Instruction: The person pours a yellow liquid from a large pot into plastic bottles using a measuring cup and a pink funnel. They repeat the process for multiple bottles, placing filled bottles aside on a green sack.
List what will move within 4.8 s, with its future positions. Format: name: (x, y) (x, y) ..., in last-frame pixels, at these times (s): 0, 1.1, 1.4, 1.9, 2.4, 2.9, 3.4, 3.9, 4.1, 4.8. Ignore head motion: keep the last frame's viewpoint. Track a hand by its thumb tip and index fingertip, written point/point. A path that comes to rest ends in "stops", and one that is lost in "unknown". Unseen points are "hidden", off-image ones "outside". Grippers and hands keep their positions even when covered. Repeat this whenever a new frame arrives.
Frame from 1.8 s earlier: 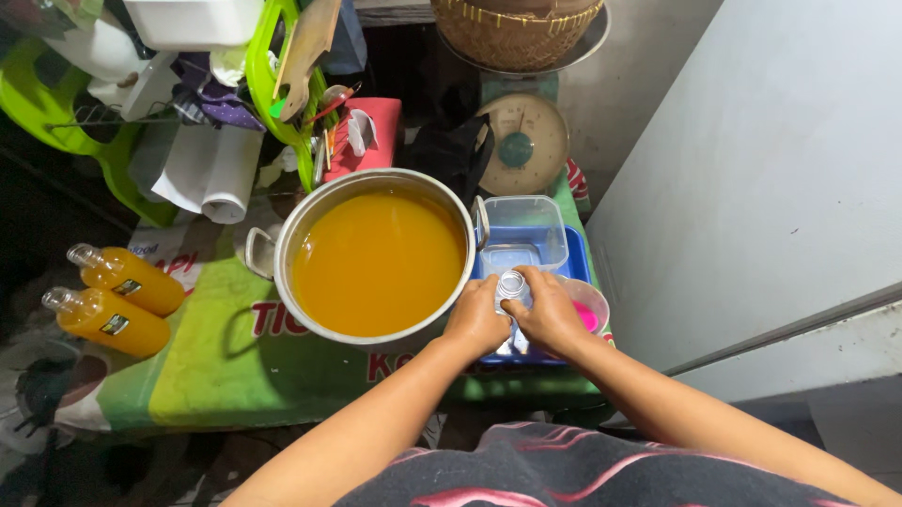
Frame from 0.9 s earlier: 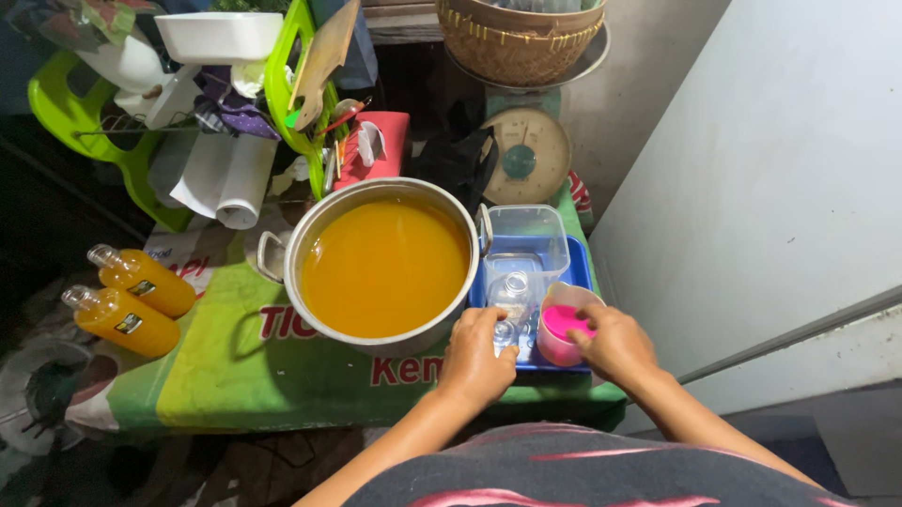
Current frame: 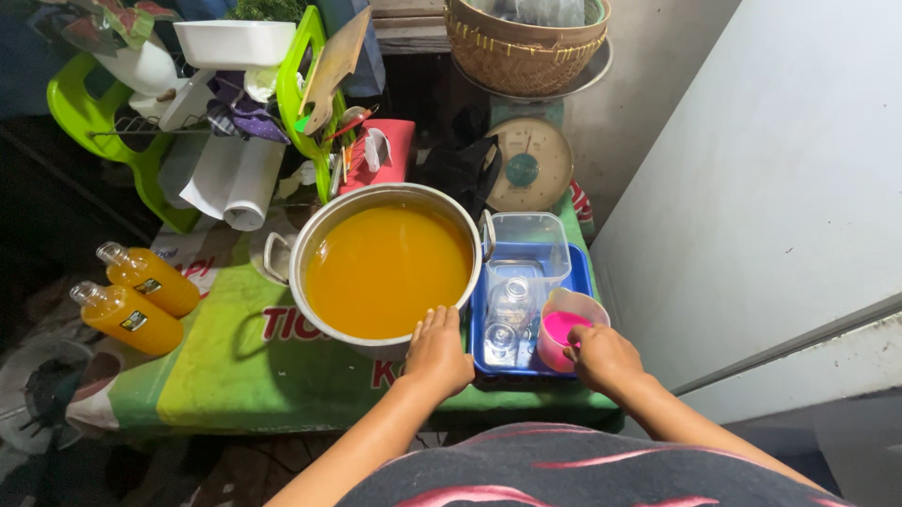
pink plastic funnel: (565, 328) (579, 255) (534, 238) (524, 266) stops
translucent measuring cup: (571, 331) (571, 331) (571, 331) (571, 331) (575, 333) (596, 327) (627, 234) (527, 156) (459, 184) (432, 198)
left hand: (469, 357)/(449, 305) (465, 371)/(448, 304) (463, 372)/(449, 306) (462, 375)/(450, 308) (457, 339)/(468, 337) (546, 381)/(540, 379) (618, 282)/(614, 281) (470, 193)/(478, 196) (415, 184)/(422, 193) (432, 183)/(422, 193)
right hand: (565, 351)/(572, 342) (609, 266)/(609, 260) (556, 262)/(556, 253) (560, 283)/(558, 271) (602, 331)/(613, 327) (632, 318)/(636, 317) (675, 241)/(682, 245) (623, 227)/(624, 216) (569, 294)/(586, 275) (530, 316)/(539, 295)

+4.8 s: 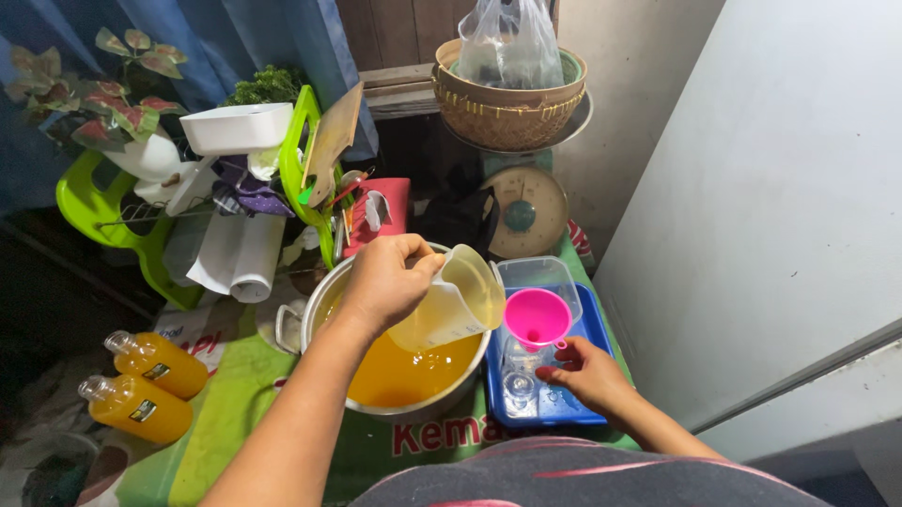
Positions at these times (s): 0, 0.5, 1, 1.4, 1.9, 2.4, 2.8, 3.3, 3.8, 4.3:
translucent measuring cup: (451, 299) (462, 295) (465, 292) (465, 288) (475, 285) (486, 287) (491, 288) (493, 288) (500, 289) (507, 290)
left hand: (441, 258)/(432, 267) (459, 250)/(448, 257) (472, 250)/(462, 253) (480, 247)/(468, 248) (498, 245)/(483, 245) (507, 252)/(495, 253) (511, 252)/(499, 253) (512, 253)/(500, 253) (520, 255)/(509, 254) (522, 256)/(513, 254)
right hand: (549, 369)/(554, 345) (561, 338)/(563, 341) (570, 333)/(567, 331) stops

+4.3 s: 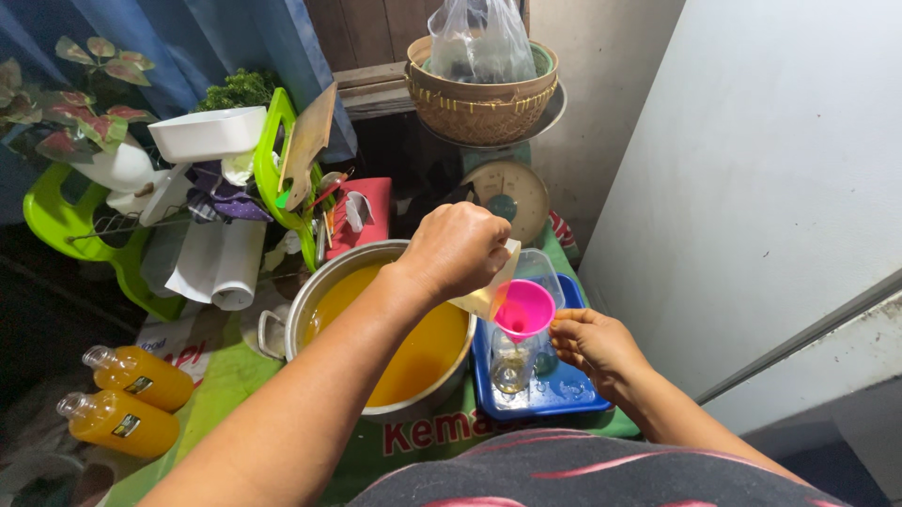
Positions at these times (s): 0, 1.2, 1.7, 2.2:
translucent measuring cup: (488, 284) (352, 316) (327, 325) (374, 344)
left hand: (502, 251)/(494, 249) (345, 291)/(331, 298) (375, 327)/(370, 323) (385, 326)/(371, 329)

